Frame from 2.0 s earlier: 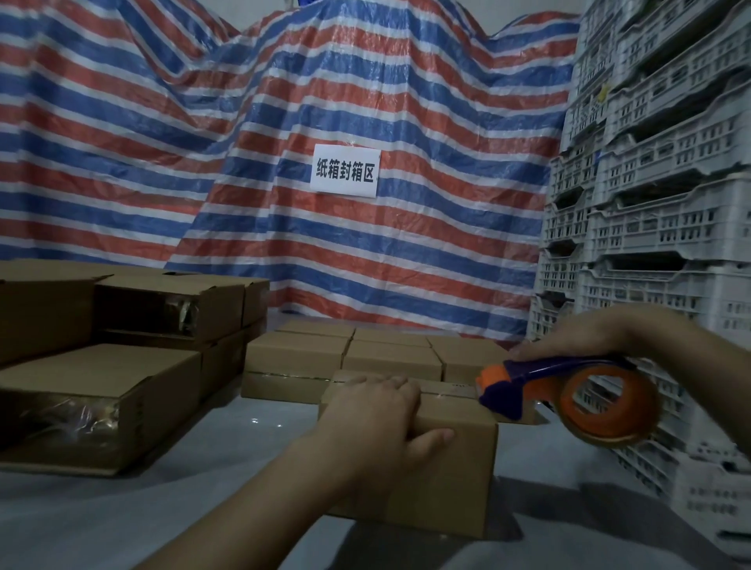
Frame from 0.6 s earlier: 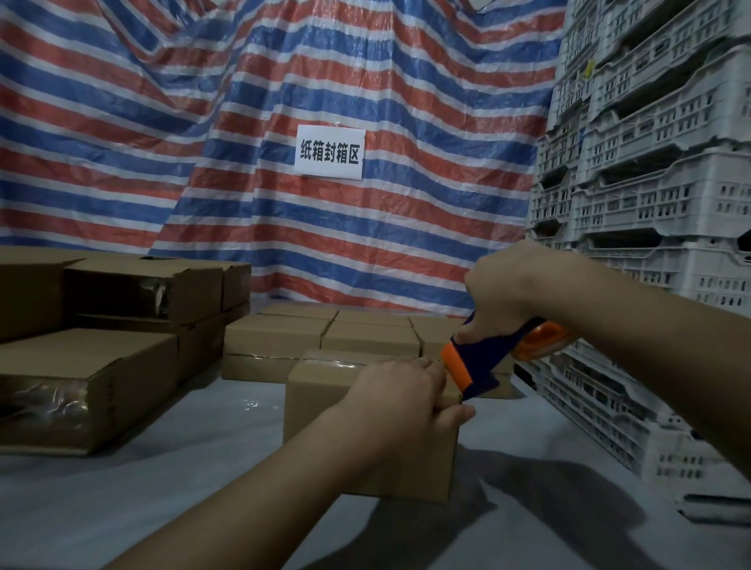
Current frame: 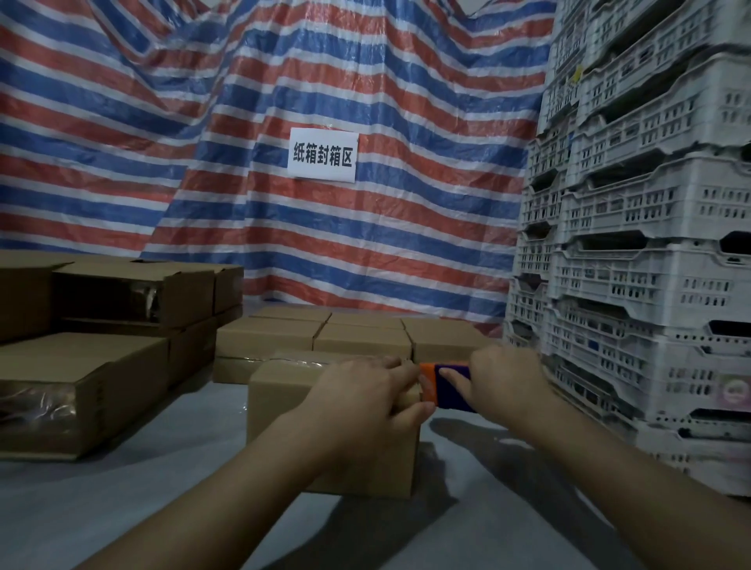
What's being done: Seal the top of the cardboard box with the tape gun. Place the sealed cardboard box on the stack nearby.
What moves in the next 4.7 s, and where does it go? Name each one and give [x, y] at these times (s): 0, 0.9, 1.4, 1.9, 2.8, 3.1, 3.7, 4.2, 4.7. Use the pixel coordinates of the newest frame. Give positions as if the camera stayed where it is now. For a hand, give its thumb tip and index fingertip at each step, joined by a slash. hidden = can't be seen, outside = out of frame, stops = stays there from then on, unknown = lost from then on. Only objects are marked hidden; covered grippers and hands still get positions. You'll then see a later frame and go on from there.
orange and blue tape gun: [464, 385] [492, 421] stops
brown cardboard box: [333, 425] [332, 425] [333, 427] [327, 425] [253, 416] [235, 405] [242, 379] [241, 374] [229, 365]
left hand: [435, 400]/[427, 364] [438, 401]/[427, 361] [385, 345]/[368, 286] [273, 405]/[278, 372] [207, 371]/[201, 387] [193, 360]/[188, 376] [189, 339]/[185, 356] [185, 327]/[197, 344] [99, 245]/[109, 229]
right hand: [437, 365]/[482, 380] [411, 318]/[388, 333] [428, 340]/[416, 356] [383, 399]/[412, 357] [321, 368]/[320, 388] [301, 360]/[302, 375] [289, 344]/[292, 361] [290, 336]/[294, 359] [241, 263]/[241, 286]

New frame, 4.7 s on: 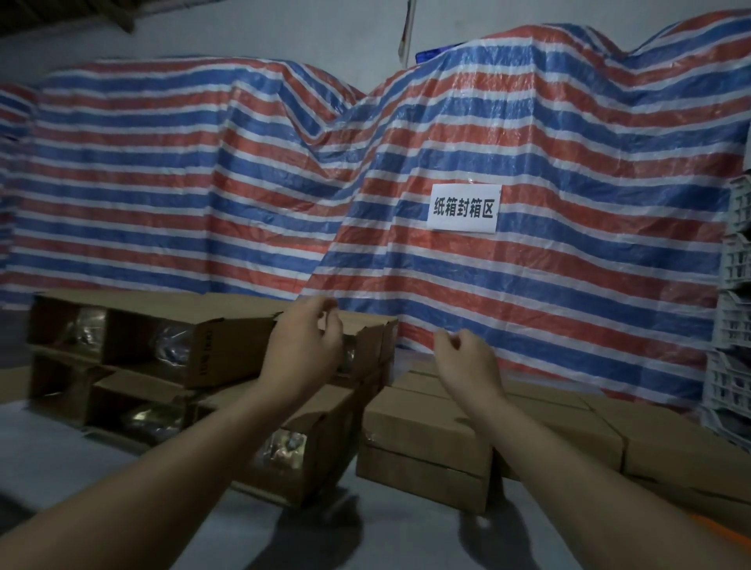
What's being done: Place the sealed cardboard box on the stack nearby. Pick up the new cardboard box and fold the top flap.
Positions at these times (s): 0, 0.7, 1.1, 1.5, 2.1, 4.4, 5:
brown cardboard box: [190, 341] [171, 338] [164, 340] [185, 318] [377, 294] hidden hidden
left hand: [336, 308]/[340, 293] [140, 326]/[141, 283] [142, 326]/[143, 294] [151, 292]/[159, 271] [330, 216]/[342, 217] unknown
right hand: [439, 327]/[438, 351] [154, 333]/[205, 299] [183, 323]/[192, 325] [213, 284]/[209, 290] [428, 227]/[431, 238] unknown

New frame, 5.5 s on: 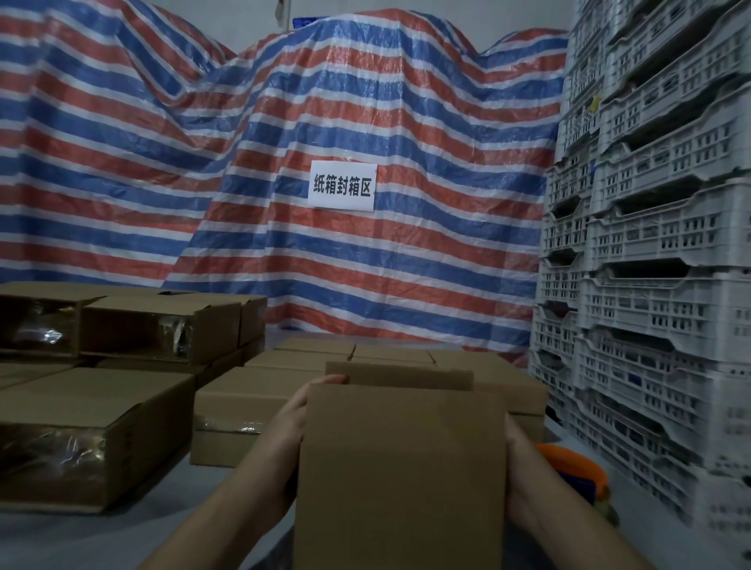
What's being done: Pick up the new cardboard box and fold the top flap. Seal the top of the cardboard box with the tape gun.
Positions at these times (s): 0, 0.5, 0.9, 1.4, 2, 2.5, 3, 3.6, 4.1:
orange and blue tape gun: [575, 476] [575, 476] [575, 476] [575, 476] [575, 476] [575, 476] [575, 476] [575, 476] [537, 474]
brown cardboard box: [401, 470] [402, 470] [402, 476] [401, 483] [400, 487] [401, 495] [403, 498] [399, 503] [398, 502]
left hand: [341, 394]/[352, 376] [298, 361]/[363, 386] [335, 381]/[362, 392] [334, 402]/[347, 404] [333, 401]/[330, 360] [331, 398]/[344, 413] [423, 376]/[425, 393] [465, 450]/[431, 414] [459, 434]/[433, 398]
right hand: [453, 401]/[448, 436] [459, 412]/[447, 423] [454, 408]/[449, 433] [453, 386]/[435, 399] [444, 403]/[440, 367] [444, 406]/[428, 407] [450, 405]/[428, 406] [476, 390]/[477, 420] [490, 442]/[522, 478]

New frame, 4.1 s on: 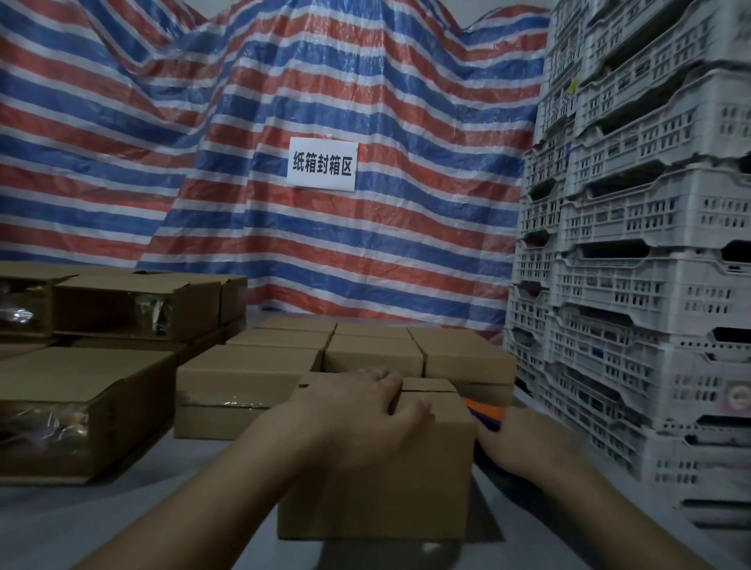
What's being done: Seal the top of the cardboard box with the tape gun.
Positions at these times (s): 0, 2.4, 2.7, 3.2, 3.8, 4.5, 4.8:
orange and blue tape gun: [499, 429] [411, 334] [386, 339] [364, 348] [380, 352] [378, 351] [443, 339]
brown cardboard box: [375, 461] [387, 445] stops
left hand: [431, 398]/[410, 368] [289, 333]/[290, 338] [268, 339]/[270, 359] [272, 380]/[278, 407] [292, 386]/[314, 423] [330, 370]/[326, 391] [328, 372]/[325, 387]
right hand: [462, 408]/[490, 440] [408, 294]/[407, 320] [382, 304]/[408, 334] [373, 313]/[399, 341] [370, 316]/[398, 336] [372, 311]/[399, 338] [420, 314]/[454, 339]

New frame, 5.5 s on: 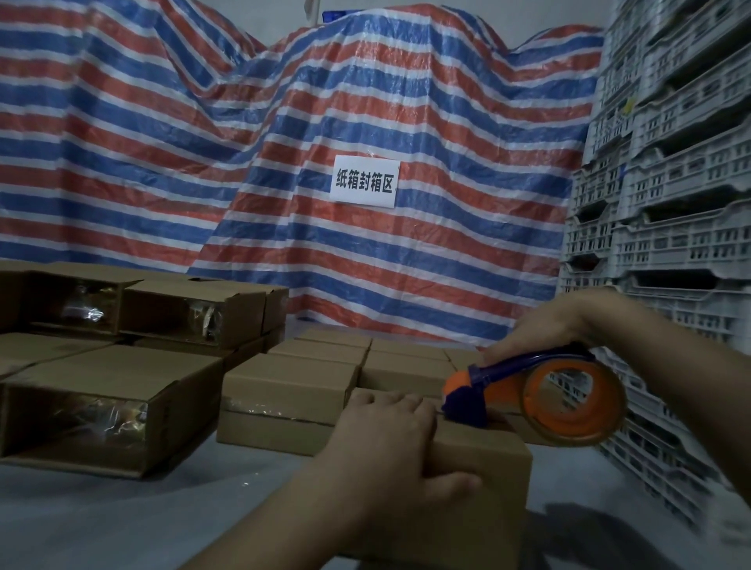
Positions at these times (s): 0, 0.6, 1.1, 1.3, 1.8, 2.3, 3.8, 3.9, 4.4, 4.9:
orange and blue tape gun: [536, 395] [596, 421] [607, 429] [646, 424] [578, 414] [570, 446] [593, 484] stops
brown cardboard box: [437, 484] [422, 486] [421, 479] [422, 481] [426, 484] [425, 484] [421, 487] [422, 489] [416, 486] [424, 439]
left hand: [482, 467]/[444, 411] [451, 468]/[430, 372] [536, 474]/[500, 423] [536, 474]/[504, 409] [540, 475]/[513, 412] [537, 476]/[516, 408] [516, 431]/[495, 341] [478, 398]/[458, 330] [357, 459]/[350, 398] [387, 365]/[382, 382]
right hand: [471, 360]/[517, 381] [527, 380]/[573, 402] [549, 376]/[587, 419] [585, 368]/[617, 407] [517, 405]/[563, 377] [534, 428]/[585, 433] [505, 401]/[453, 414] [521, 395]/[476, 403] [480, 456]/[487, 412] [471, 410]/[466, 413]

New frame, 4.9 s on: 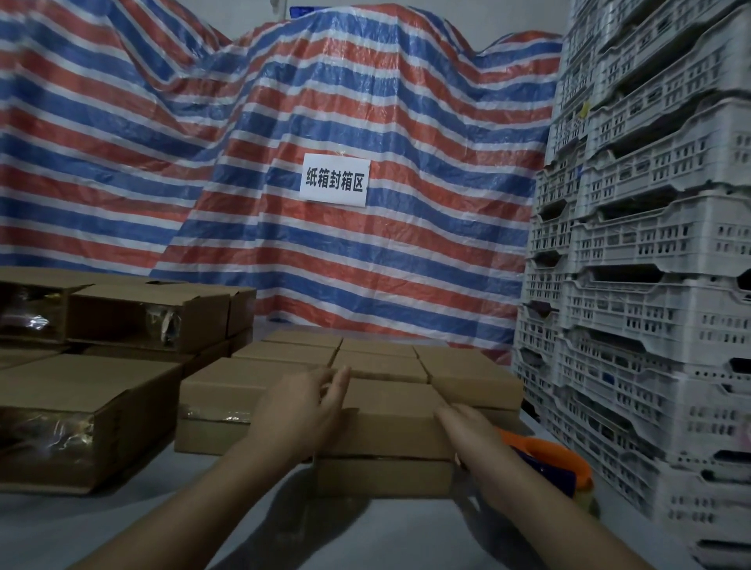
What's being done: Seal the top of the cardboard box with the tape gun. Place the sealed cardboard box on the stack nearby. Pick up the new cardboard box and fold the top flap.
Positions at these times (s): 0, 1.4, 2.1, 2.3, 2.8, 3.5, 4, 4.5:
brown cardboard box: [385, 437] [380, 417] [354, 391] [354, 391] [354, 391] [354, 391] [354, 391] hidden
brown cardboard box: hidden outside outside outside outside outside [235, 251] [395, 400]
left hand: [349, 365]/[345, 382] [323, 417]/[325, 380] outside outside outside outside [149, 126]/[156, 134] [341, 297]/[347, 305]
right hand: [433, 406]/[430, 408] [409, 434]/[435, 396] [74, 269]/[94, 249] outside outside outside [286, 170]/[279, 180] [443, 330]/[446, 332]

